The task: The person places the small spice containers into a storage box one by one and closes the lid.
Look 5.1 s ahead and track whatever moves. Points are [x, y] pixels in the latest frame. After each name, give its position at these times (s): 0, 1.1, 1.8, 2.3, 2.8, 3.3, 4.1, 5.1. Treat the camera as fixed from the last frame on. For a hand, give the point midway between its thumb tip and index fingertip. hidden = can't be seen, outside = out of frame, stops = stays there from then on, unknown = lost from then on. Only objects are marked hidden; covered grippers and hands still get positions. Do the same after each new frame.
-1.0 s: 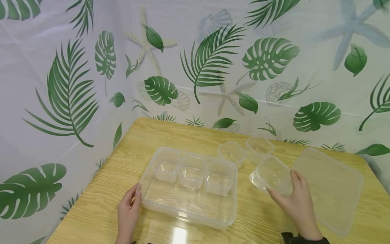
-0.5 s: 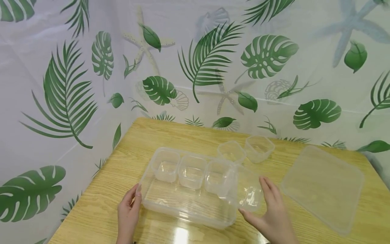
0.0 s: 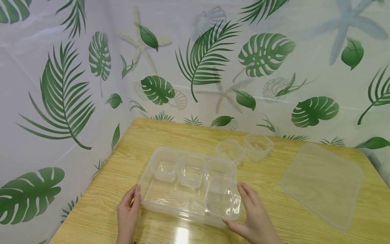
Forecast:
small clear plastic container: [222, 199] [214, 202] [211, 201] [205, 201] [193, 198] [185, 195] [183, 194] [168, 194]
right hand: [233, 195] [223, 195] [223, 198] [222, 203] [214, 196] [207, 195] [209, 195] [195, 196]

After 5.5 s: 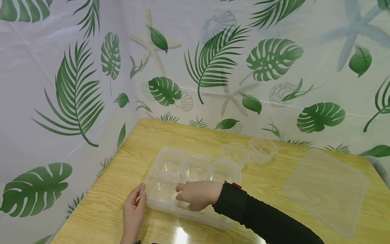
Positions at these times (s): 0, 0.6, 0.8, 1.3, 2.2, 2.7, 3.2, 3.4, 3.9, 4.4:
small clear plastic container: [235, 155] [235, 155] [235, 155] [235, 155] [233, 154] [234, 154] [235, 154] [234, 154] [234, 146] [228, 141]
right hand: [191, 197] [185, 195] [184, 195] [198, 168] [237, 153] [235, 156] [236, 156] [236, 156] [237, 142] [233, 139]

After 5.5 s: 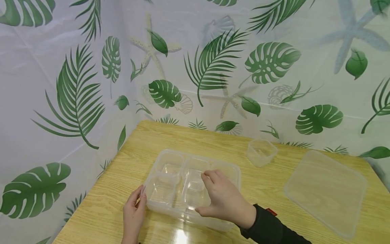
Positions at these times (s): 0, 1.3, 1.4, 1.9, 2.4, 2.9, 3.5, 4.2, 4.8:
small clear plastic container: [197, 192] [195, 200] [195, 200] [194, 200] [194, 200] [194, 200] [195, 201] [189, 198] [189, 197]
right hand: [204, 186] [202, 192] [201, 192] [201, 193] [200, 193] [210, 194] [226, 204] [216, 204] [215, 200]

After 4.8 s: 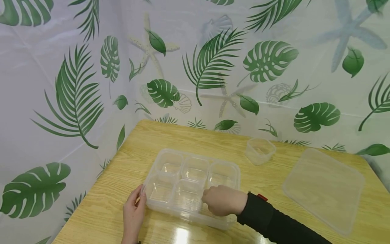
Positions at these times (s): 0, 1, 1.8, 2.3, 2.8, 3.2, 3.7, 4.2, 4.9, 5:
small clear plastic container: [260, 151] [260, 151] [260, 153] [261, 154] [253, 151] [236, 160] [222, 190] [220, 203] stops
right hand: [214, 198] [261, 144] [261, 153] [261, 158] [258, 155] [245, 166] [233, 192] [230, 200] [229, 204] [229, 204]

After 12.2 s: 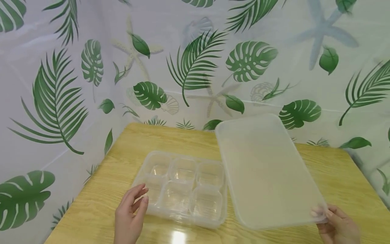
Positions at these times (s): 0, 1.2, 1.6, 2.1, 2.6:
translucent storage box lid: [267, 171] [190, 195] [182, 189] [180, 186] [182, 183]
left hand: [156, 184] [142, 194] [138, 198] [138, 193] [141, 190]
right hand: [318, 200] [247, 167] [229, 159] [224, 159] [224, 157]

